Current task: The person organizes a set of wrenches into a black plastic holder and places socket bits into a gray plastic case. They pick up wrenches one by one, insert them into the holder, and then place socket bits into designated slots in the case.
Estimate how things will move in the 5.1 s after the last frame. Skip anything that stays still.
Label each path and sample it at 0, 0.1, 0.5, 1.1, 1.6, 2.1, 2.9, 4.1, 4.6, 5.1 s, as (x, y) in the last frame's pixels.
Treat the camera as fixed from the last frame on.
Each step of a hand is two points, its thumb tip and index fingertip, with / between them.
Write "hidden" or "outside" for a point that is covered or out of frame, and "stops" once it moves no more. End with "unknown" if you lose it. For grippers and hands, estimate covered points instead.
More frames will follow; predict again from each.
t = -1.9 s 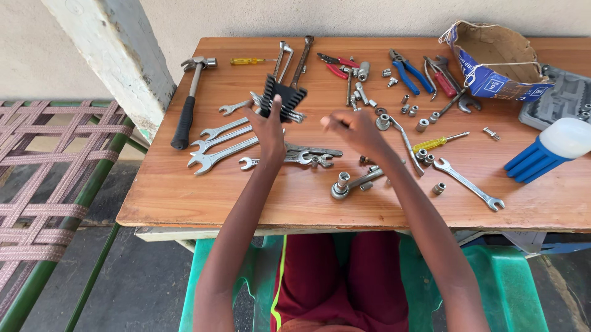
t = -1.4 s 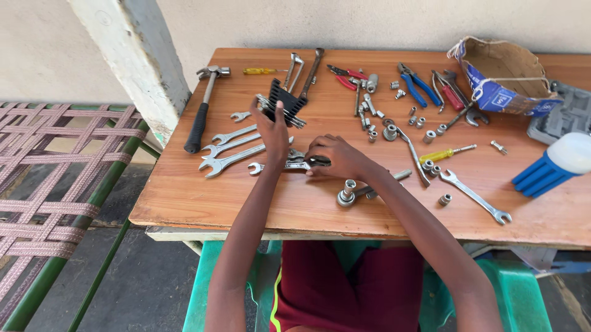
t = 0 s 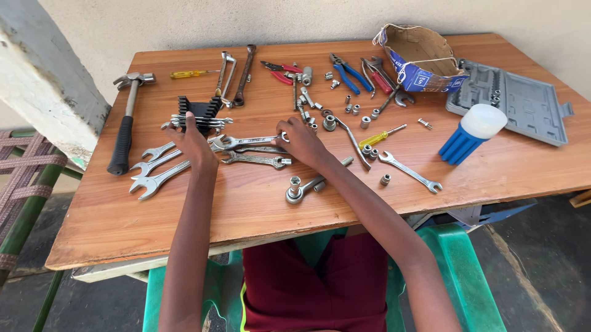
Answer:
black plastic wrench holder: (199, 114) (202, 115) (217, 115) (233, 107) (225, 109) (224, 109) (239, 115) (243, 119) (243, 122) (233, 115)
small silver open-end wrench: (410, 172) (410, 172) (410, 172) (411, 174) (412, 173) (406, 115) (239, 117) (232, 129) (230, 127) (224, 119)
left hand: (189, 116)/(175, 119) (189, 113)/(174, 117) (206, 112)/(194, 110) (227, 108)/(211, 104) (222, 109)/(207, 104) (223, 107)/(204, 101) (241, 114)/(223, 109) (247, 115)/(239, 124) (244, 112)/(234, 120) (224, 104)/(218, 113)
right hand: (274, 143)/(281, 134) (276, 139)/(285, 134) (383, 137)/(394, 124) (408, 175)/(416, 169) (415, 171)/(419, 172) (419, 118)/(423, 115) (252, 117)/(253, 112) (252, 129)/(251, 121) (247, 134)/(251, 118) (254, 114)/(254, 119)

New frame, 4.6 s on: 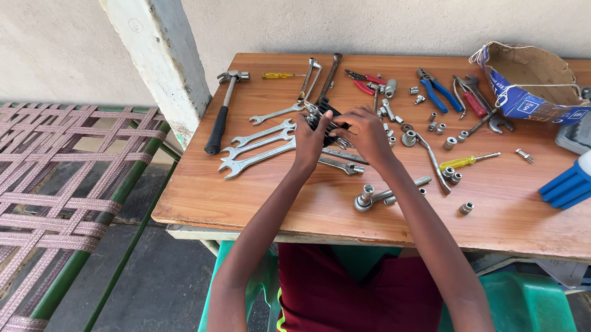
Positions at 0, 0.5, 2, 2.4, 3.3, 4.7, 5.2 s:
black plastic wrench holder: (325, 123) (317, 115) (329, 113) (329, 111) (332, 117) (232, 111) (226, 111)
small silver open-end wrench: (331, 124) (321, 116) (327, 116) (326, 113) (331, 117) (230, 110) (224, 110)
left hand: (329, 114)/(317, 120) (312, 104)/(304, 112) (312, 109)/(319, 111) (311, 104)/(312, 105) (313, 105)/(318, 113) (205, 89)/(206, 95) (203, 97)/(210, 106)
right hand: (330, 134)/(336, 120) (339, 116)/(336, 121) (348, 118)/(347, 114) (347, 116)/(346, 110) (353, 112)/(350, 108) (315, 105)/(318, 102) (272, 108)/(264, 101)

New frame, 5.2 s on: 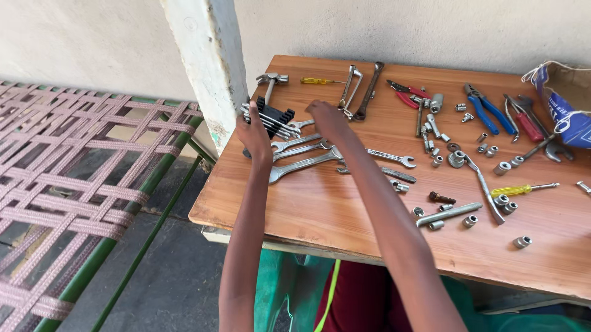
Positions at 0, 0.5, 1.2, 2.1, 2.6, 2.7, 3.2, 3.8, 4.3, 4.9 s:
black plastic wrench holder: (272, 120) (274, 117) (325, 145) (381, 167) (384, 166) (383, 164) (379, 167) (395, 167) (396, 167) (391, 157)
small silver open-end wrench: (271, 119) (275, 116) (325, 144) (383, 165) hidden hidden hidden hidden hidden hidden
silver open-end wrench: (312, 122) (314, 126) (479, 159) (424, 166) (411, 162) (409, 162) (402, 167) (406, 162) (400, 162) (390, 155)
left hand: (252, 105)/(256, 113) (258, 98)/(254, 104) (314, 121)/(303, 125) (372, 152)/(362, 152) (377, 147)/(363, 146) (375, 147)/(361, 143) (367, 145)/(372, 148) (393, 159)/(385, 151) (399, 153)/(390, 152) (384, 144)/(379, 144)
right hand: (317, 120)/(309, 112) (318, 129)/(311, 116) (465, 152)/(467, 133) (420, 160)/(413, 149) (414, 165)/(412, 154) (411, 165)/(409, 155) (400, 168)/(399, 157) (406, 166)/(407, 153) (398, 170)/(407, 157) (403, 169)/(403, 154)

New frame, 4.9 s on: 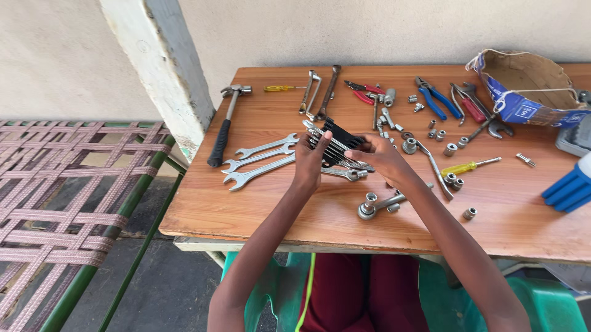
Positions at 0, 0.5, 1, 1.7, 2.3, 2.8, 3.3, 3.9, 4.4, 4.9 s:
black plastic wrench holder: (338, 145) (340, 145) (335, 143) (333, 142) (326, 145) (258, 129) (212, 136) (205, 140) (236, 140) (302, 152)
silver open-end wrench: (336, 143) (336, 145) (330, 142) (327, 141) (324, 143) (259, 128) (215, 134) (206, 138) (237, 138) hidden
medium silver open-end wrench: (267, 146) (267, 146) (267, 146) (267, 146) (267, 146) (260, 140) (256, 137) (257, 134) (288, 109) (286, 152)
left hand: (329, 133)/(327, 134) (331, 133)/(326, 135) (313, 130)/(318, 130) (313, 128)/(315, 127) (293, 126)/(310, 127) (225, 128)/(238, 128) (177, 126)/(192, 127) (163, 129)/(182, 123) (197, 122)/(214, 120) (270, 130)/(284, 138)
right hand: (349, 154)/(350, 141) (348, 156)/(350, 142) (353, 151)/(354, 132) (347, 156)/(352, 134) (344, 160)/(347, 136) (311, 114)/(308, 111) (293, 134)/(279, 133) (291, 131)/(282, 128) (340, 121)/(343, 116) (335, 159)/(335, 147)

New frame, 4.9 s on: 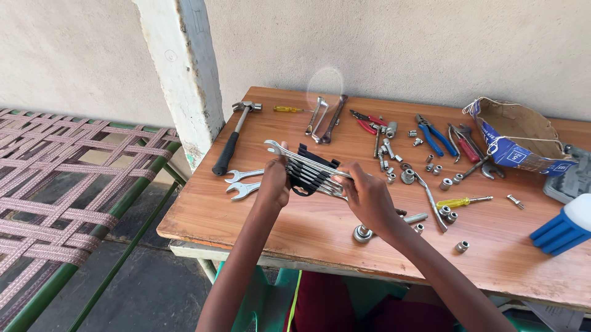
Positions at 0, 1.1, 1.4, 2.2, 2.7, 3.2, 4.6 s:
black plastic wrench holder: (309, 172) (336, 184) (338, 187) (329, 185) (327, 184) (332, 186) (332, 187)
medium silver open-end wrench: (309, 162) (348, 164) (340, 169) (331, 173) (332, 174) (333, 176) (337, 178)
left hand: (281, 148)/(294, 157) (320, 158)/(325, 169) (324, 160)/(325, 166) (312, 157)/(313, 163) (309, 157)/(307, 162) (315, 161)/(310, 164) (314, 163)/(311, 163)
right hand: (342, 180)/(343, 169) (375, 178)/(374, 174) (365, 181)/(364, 177) (354, 190)/(356, 181) (359, 191)/(355, 179) (370, 181)/(357, 172) (380, 193)/(362, 168)

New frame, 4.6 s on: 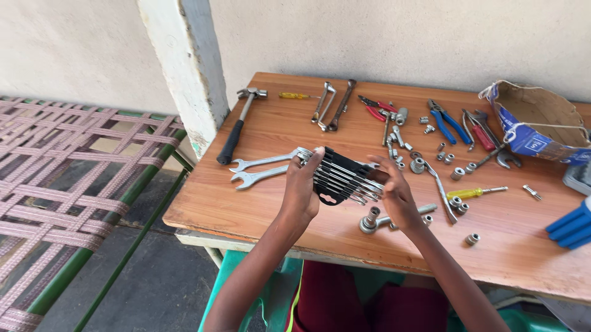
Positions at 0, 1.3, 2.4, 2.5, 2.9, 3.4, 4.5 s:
black plastic wrench holder: (338, 177) (224, 141) (320, 177) (319, 178) (323, 186) stops
medium silver open-end wrench: (344, 169) (227, 133) (324, 169) (323, 170) (327, 178) hidden hidden
large silver open-end wrench: (266, 160) (263, 157) (341, 161) (341, 162) (343, 163) (341, 171) (330, 176)
left hand: (320, 152)/(317, 152) (193, 121)/(206, 117) (296, 153)/(309, 157) (297, 156)/(309, 157) (306, 163)/(312, 165) (314, 159)/(317, 163) (315, 159)/(320, 163)
right hand: (389, 185)/(371, 158) (288, 162)/(285, 155) (368, 175)/(367, 166) (367, 176)/(365, 167) (365, 175)/(365, 168) (359, 180)/(360, 174) (354, 186)/(350, 179)

